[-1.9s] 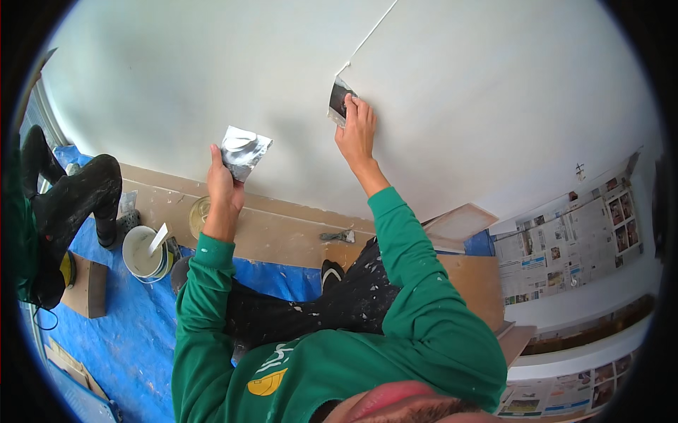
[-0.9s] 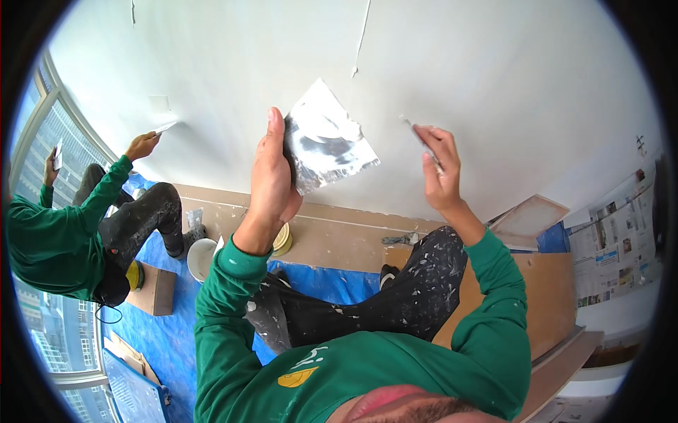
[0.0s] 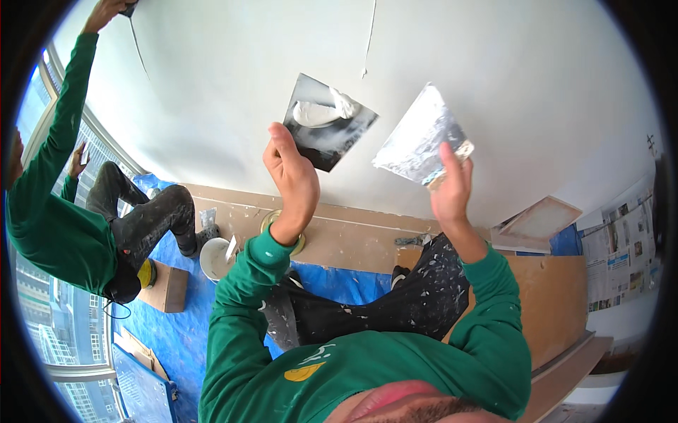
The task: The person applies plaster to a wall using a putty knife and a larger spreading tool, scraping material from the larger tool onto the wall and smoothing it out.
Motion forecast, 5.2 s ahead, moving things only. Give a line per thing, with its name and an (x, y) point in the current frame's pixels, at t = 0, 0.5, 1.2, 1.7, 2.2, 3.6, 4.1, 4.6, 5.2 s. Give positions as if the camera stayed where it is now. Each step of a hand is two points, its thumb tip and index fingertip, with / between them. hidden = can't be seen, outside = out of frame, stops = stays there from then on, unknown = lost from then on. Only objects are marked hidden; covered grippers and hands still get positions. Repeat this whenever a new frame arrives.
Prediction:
plain steel scraper blade: (326, 122) (371, 154) (323, 165) (318, 161) (310, 161) (346, 182) (342, 171) (347, 159) (355, 162)
wide putty blade with plaster-crusted grip: (426, 140) (415, 106) (411, 3) outside (380, 78) (387, 172) (399, 156) (422, 131) (407, 153)
left hand: (274, 127)/(309, 111) (366, 182)/(366, 152) (316, 173)/(320, 163) (309, 170)/(313, 159) (301, 166)/(306, 155) (321, 151)/(352, 156) (307, 144)/(337, 147) (310, 147)/(335, 142) (318, 144)/(349, 146)
right hand: (441, 147)/(429, 134) (446, 97)/(432, 90) unknown

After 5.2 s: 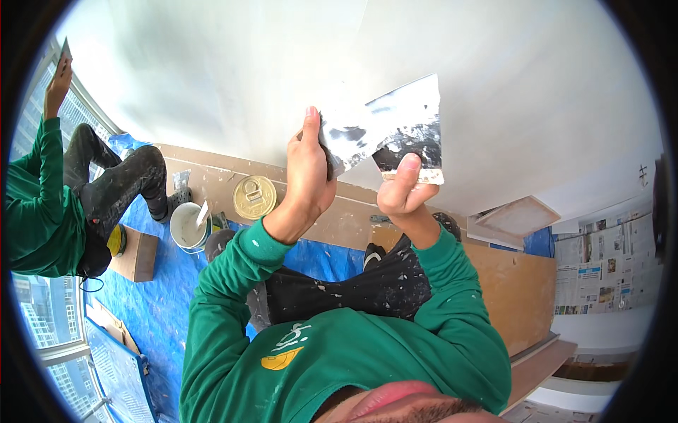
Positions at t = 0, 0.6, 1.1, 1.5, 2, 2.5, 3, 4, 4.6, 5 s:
plain steel scraper blade: (347, 131) (339, 120) (358, 125) (336, 102) (315, 129) (285, 97) (279, 109) (245, 132) (242, 132) (239, 133)
wide putty blade with plaster-crusted grip: (409, 129) (419, 160) (395, 119) (389, 131) (372, 167) (422, 85) (346, 114) hidden outside (359, 38)
left hand: (309, 107)/(342, 114) (303, 88)/(334, 93) (310, 89)/(343, 96) (294, 92)/(315, 113) (288, 96)/(329, 106) (226, 103)/(264, 85) (292, 155)/(285, 111) (233, 140)/(238, 125) (230, 138)/(240, 127) (226, 138)/(234, 128)
right hand: (409, 153)/(397, 139) (409, 160)/(408, 174) (410, 136)/(403, 132) (409, 138)/(410, 127) (386, 179)/(385, 170) (432, 98)/(422, 81) (380, 89)/(359, 88) unknown

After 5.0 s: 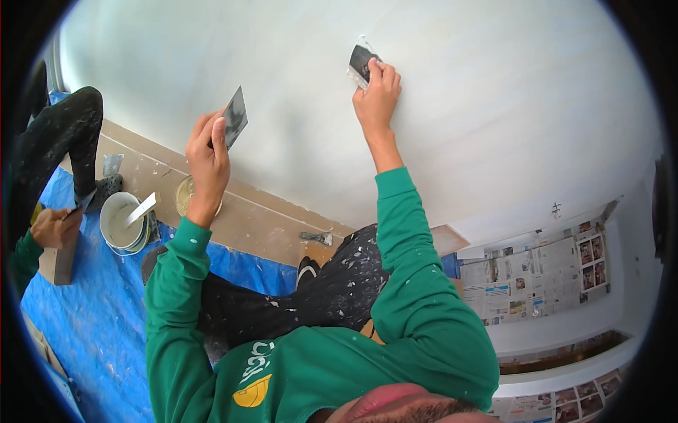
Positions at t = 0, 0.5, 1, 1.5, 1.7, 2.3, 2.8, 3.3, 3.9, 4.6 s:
plain steel scraper blade: (234, 117) (235, 122) (286, 186) (244, 198) (228, 189) (233, 159) (286, 124) (239, 146) (219, 136) (213, 135)
wide putty blade with plaster-crusted grip: (362, 63) (328, 109) (345, 222) (342, 139) (347, 142) (360, 119) (362, 129) outside outside (385, 5)
left hand: (220, 119)/(227, 110) (211, 109)/(232, 115) (261, 144)/(296, 154) (193, 157)/(242, 156) (181, 147)/(225, 151) (176, 163)/(207, 132) (282, 167)/(289, 129) (232, 156)/(235, 143) (207, 145)/(213, 130) (198, 141)/(205, 131)
right hand: (366, 85)/(373, 63) (327, 123)/(331, 111) (331, 235)/(336, 218) (346, 158)/(335, 149) (363, 154)/(350, 141) (377, 105)/(356, 111) (391, 115)/(381, 113) outside outside (390, 23)/(398, 2)

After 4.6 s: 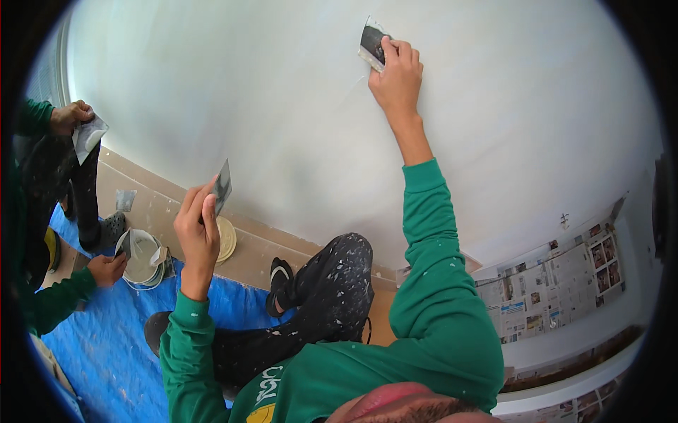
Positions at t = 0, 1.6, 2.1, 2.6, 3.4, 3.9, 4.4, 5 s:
plain steel scraper blade: (220, 187) (228, 207) (243, 208) (220, 197) (204, 197) (196, 202) (180, 207) (195, 204)
wide putty blade with plaster-crusted grip: (373, 44) (260, 201) (288, 164) outside outside (306, 101) (254, 154) (304, 154)
left hand: (208, 194)/(213, 183) (197, 186)/(228, 182) (204, 186)/(236, 183) (185, 180)/(211, 172) (178, 181)/(199, 173) (167, 188)/(188, 180) (151, 198)/(173, 188) (149, 207)/(173, 184)
right hand: (379, 63)/(385, 40) (272, 225)/(244, 223) (307, 179)/(272, 182) outside (390, 9)/outside (306, 114)/(309, 93) (261, 157)/(257, 152) (344, 152)/(316, 165)

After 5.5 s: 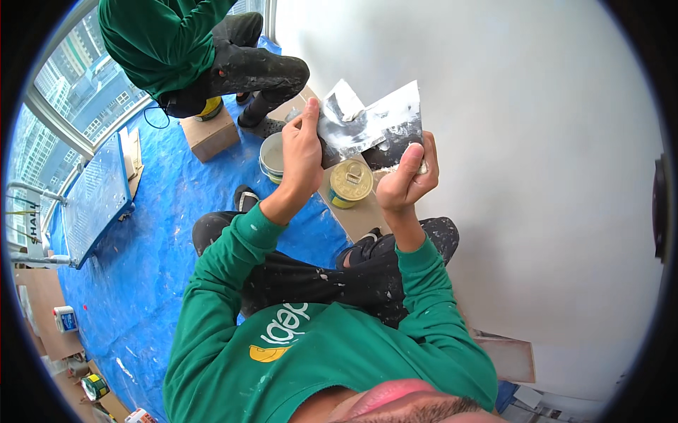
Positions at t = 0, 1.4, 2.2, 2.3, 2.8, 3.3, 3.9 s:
plain steel scraper blade: (344, 122) (304, 117) (299, 104) (295, 98) (316, 138) (296, 111) (266, 114)
wide putty blade with plaster-crusted grip: (392, 127) (368, 100) (382, 123) (370, 126) (356, 112) (355, 102) (304, 135)
left hand: (312, 100)/(333, 105) (306, 107)/(302, 126) (264, 87)/(291, 91) (255, 85)/(279, 101) (310, 115)/(299, 139) (266, 96)/(291, 97) (242, 101)/(256, 118)
right hand: (416, 142)/(398, 132) (389, 98)/(373, 97) (405, 124)/(395, 114) (395, 126)/(387, 118) (378, 112)/(374, 103) (368, 119)/(364, 102) (313, 149)/(311, 136)

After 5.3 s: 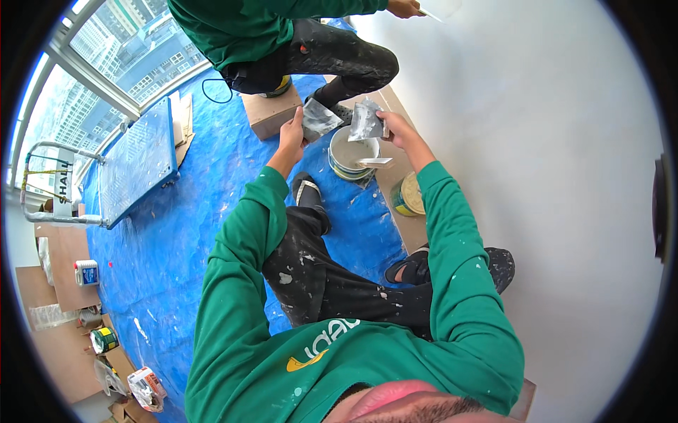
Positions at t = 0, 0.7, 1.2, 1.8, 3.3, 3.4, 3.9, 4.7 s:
plain steel scraper blade: (318, 119) (340, 107) (329, 107) (322, 120) (333, 118) (339, 113) (337, 111) (322, 113)
wide putty blade with plaster-crusted grip: (367, 122) (389, 100) (346, 84) (344, 113) (337, 108) (343, 104) (343, 102) (339, 107)
wooden stirring stick: (374, 162) (374, 162) (374, 162) (368, 152) (417, 137) (417, 144) (411, 144) (419, 156)
left hand: (299, 106)/(310, 114) (323, 93)/(339, 99) (311, 93)/(325, 96) (310, 103)/(316, 113) (315, 101)/(321, 115) (322, 96)/(331, 110) (317, 96)/(328, 109) (303, 100)/(315, 111)
right hand: (377, 111)/(375, 116) (402, 103)/(394, 106) (365, 131)/(374, 127) (381, 155)/(383, 155) (480, 157)/(463, 157) (477, 165)/(461, 161) (466, 197)/(460, 173) (468, 203)/(463, 180)

